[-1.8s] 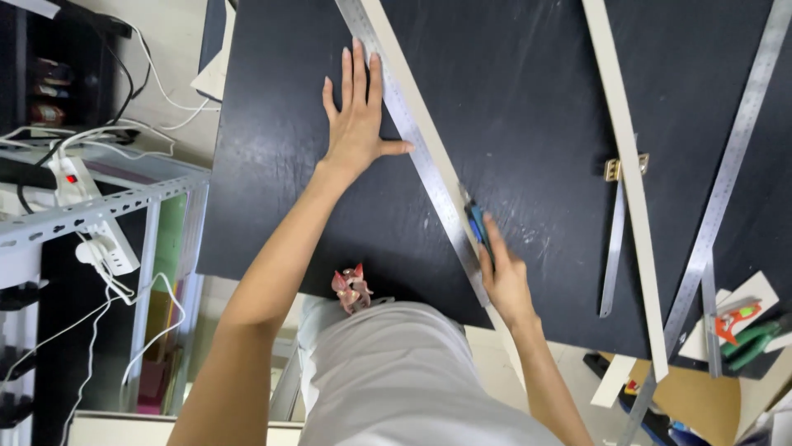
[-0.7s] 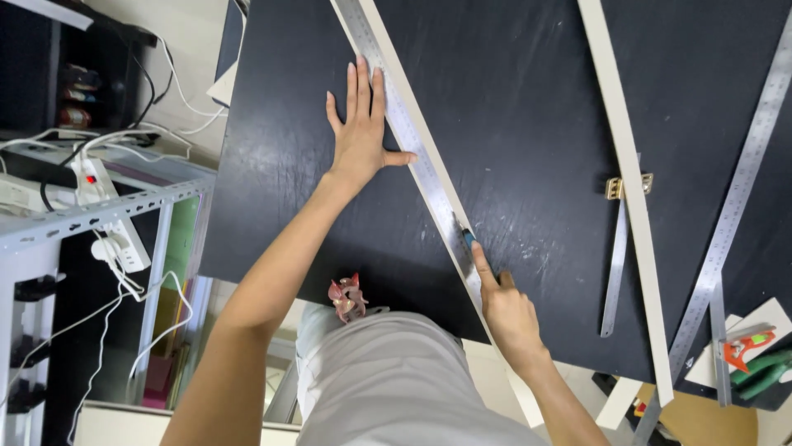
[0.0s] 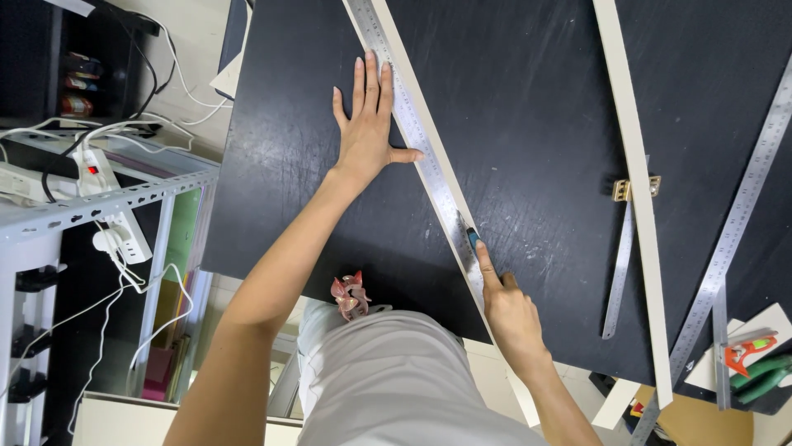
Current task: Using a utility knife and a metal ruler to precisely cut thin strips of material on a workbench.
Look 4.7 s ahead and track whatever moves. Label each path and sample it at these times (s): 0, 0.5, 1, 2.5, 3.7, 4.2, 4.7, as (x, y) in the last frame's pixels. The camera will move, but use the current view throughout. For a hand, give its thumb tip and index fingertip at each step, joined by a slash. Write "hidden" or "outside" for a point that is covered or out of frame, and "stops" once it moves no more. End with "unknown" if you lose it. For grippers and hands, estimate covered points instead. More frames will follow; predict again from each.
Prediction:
blue and black utility knife: (475, 243) (474, 244) (478, 242) (471, 253) (429, 150) (381, 9) outside
right hand: (495, 287)/(482, 246) (494, 288)/(480, 246) (508, 283)/(483, 235) (510, 309)/(477, 255) (454, 186)/(425, 141) (399, 38)/outside outside

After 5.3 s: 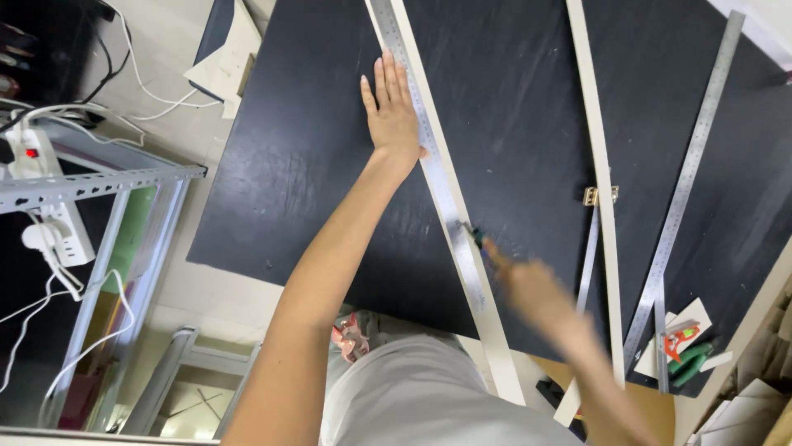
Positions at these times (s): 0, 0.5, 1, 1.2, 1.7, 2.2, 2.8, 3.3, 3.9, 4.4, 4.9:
blue and black utility knife: (481, 242) outside (447, 151) (475, 241) outside outside (470, 211) (498, 198) (541, 374) (558, 351) (512, 299)
medium steel ruler: (426, 134) (425, 133) (424, 135) (423, 134) (424, 142) (424, 141) (427, 138) (429, 145) (432, 155) (433, 164) (435, 188)
long cream board strip: (448, 167) (448, 167) (448, 167) (448, 167) (448, 167) (448, 167) (448, 167) (448, 167) (438, 176) (441, 149) (442, 159)
left hand: (421, 157)/(399, 64) (425, 163)/(402, 70) (425, 162)/(400, 67) (421, 161)/(399, 65) (425, 168)/(400, 74) (426, 169)/(401, 74) (425, 164)/(402, 72) (426, 164)/(403, 72) (430, 168)/(406, 76) (435, 188)/(414, 101) (441, 209)/(418, 133)
right hand: (518, 282)/(487, 243) (401, 4)/outside (469, 188)/(446, 147) (521, 295)/(482, 246) (405, 4)/outside (392, 0)/outside (503, 256)/(473, 205) (483, 235)/(512, 233) (522, 382)/(527, 382) (534, 351)/(537, 349) (502, 319)/(512, 313)

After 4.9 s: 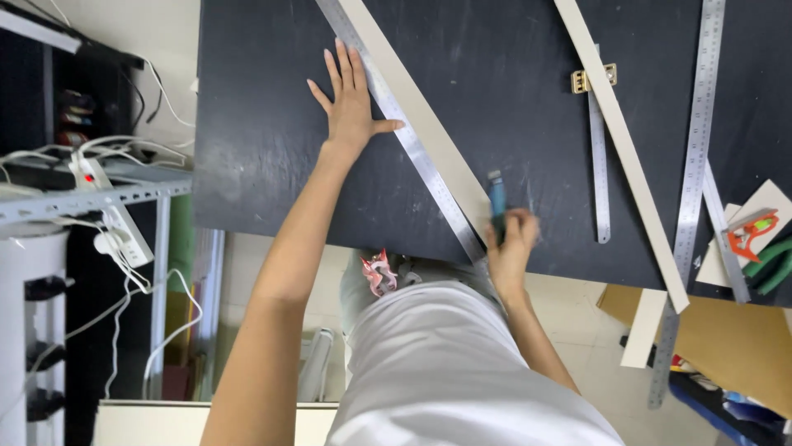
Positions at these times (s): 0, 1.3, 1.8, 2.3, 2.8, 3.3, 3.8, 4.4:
blue and black utility knife: (497, 204) (507, 229) (506, 231) (501, 226) stops
medium steel ruler: (387, 105) hidden hidden hidden (415, 119) stops
long cream board strip: (394, 77) (415, 99) stops
right hand: (491, 227)/(501, 219) (517, 252)/(515, 222) (519, 254)/(513, 227) (534, 262)/(508, 224) (530, 262)/(507, 223) (527, 258)/(508, 223) (533, 261)/(509, 222) (538, 258)/(505, 221)

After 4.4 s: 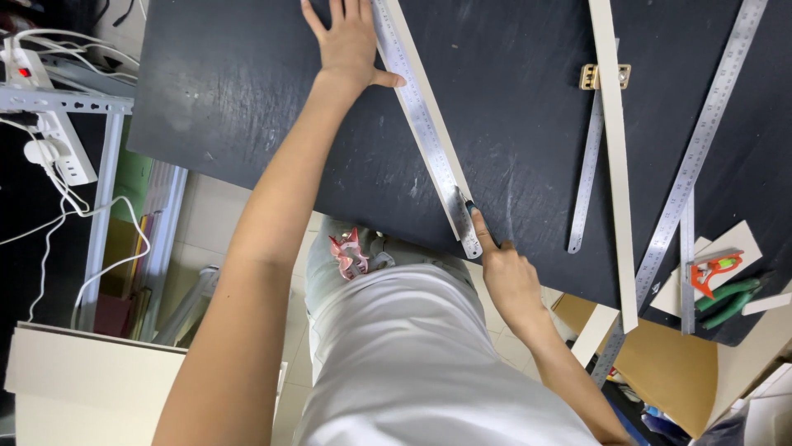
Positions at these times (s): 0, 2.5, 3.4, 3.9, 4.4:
blue and black utility knife: (473, 213) (505, 234) (470, 195) (453, 176) (491, 257)
right hand: (504, 258)/(478, 213) (515, 257)/(513, 212) unknown

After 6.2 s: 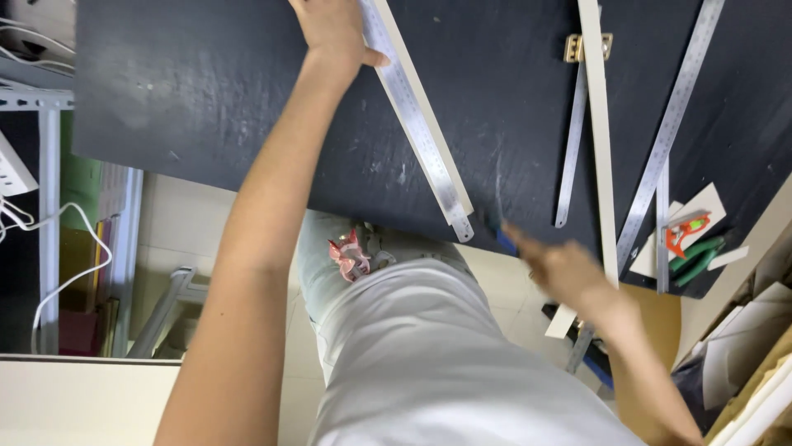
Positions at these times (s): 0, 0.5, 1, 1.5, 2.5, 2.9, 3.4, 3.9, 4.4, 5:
blue and black utility knife: (501, 232) outside (389, 32) (490, 248) outside (458, 170) (525, 187) (468, 94) (562, 141) (476, 132)
medium steel ruler: hidden (383, 59) (387, 62) (386, 61) (381, 56) (383, 63) (377, 56) (339, 93) (341, 86) (360, 110)
long cream board strip: (392, 37) (392, 37) (392, 37) (392, 37) (392, 37) (392, 37) (392, 37) (392, 37) (392, 37) outside
thin cream offcut strip: hidden hidden hidden hidden hidden hidden hidden (382, 1) (505, 80) (482, 34)
right hand: (540, 259)/(503, 221) outside (424, 74)/(390, 21) (543, 289)/(499, 250) outside (504, 228)/(461, 170) (533, 220)/(538, 195) (455, 134)/(471, 127) (518, 164)/(551, 159) (468, 178)/(487, 161)

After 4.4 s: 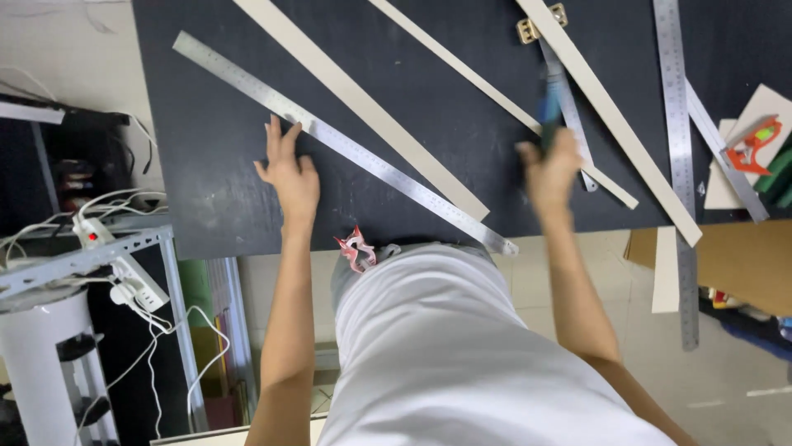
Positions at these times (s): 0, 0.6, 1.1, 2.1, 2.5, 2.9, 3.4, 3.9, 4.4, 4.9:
blue and black utility knife: (549, 109) (459, 133) (708, 164) (671, 164) (641, 179) (617, 190) (682, 195) (698, 224) (675, 168) (494, 185)
medium steel ruler: (340, 142) (368, 156) stops
long cream board strip: (340, 84) (308, 19) (589, 62) (567, 70) (563, 74) (555, 64) (626, 83) (602, 93) (466, 108) (366, 344)
long cream board strip: (546, 25) (546, 25) (546, 25) (552, 33) (551, 38) (553, 30) (590, 57) (534, 70) (446, 99) hidden
thin cream offcut strip: (476, 81) (441, 54) stops
left hand: (303, 159)/(302, 126) (310, 170)/(328, 193) (328, 203)/(341, 201) (499, 171)/(463, 137) (501, 171)/(472, 148) (534, 168)/(517, 146) (563, 104)/(543, 100) (566, 54)/(572, 45) (458, 96)/(461, 84) (338, 376)/(334, 371)
right hand: (517, 146)/(546, 129) (469, 175)/(479, 153) (691, 190)/(699, 180) (652, 190)/(675, 176) (624, 203)/(650, 192) (609, 220)/(636, 211) (671, 227)/(694, 217) (691, 260)/(702, 243) (673, 200)/(691, 173) (520, 195)/(499, 179)

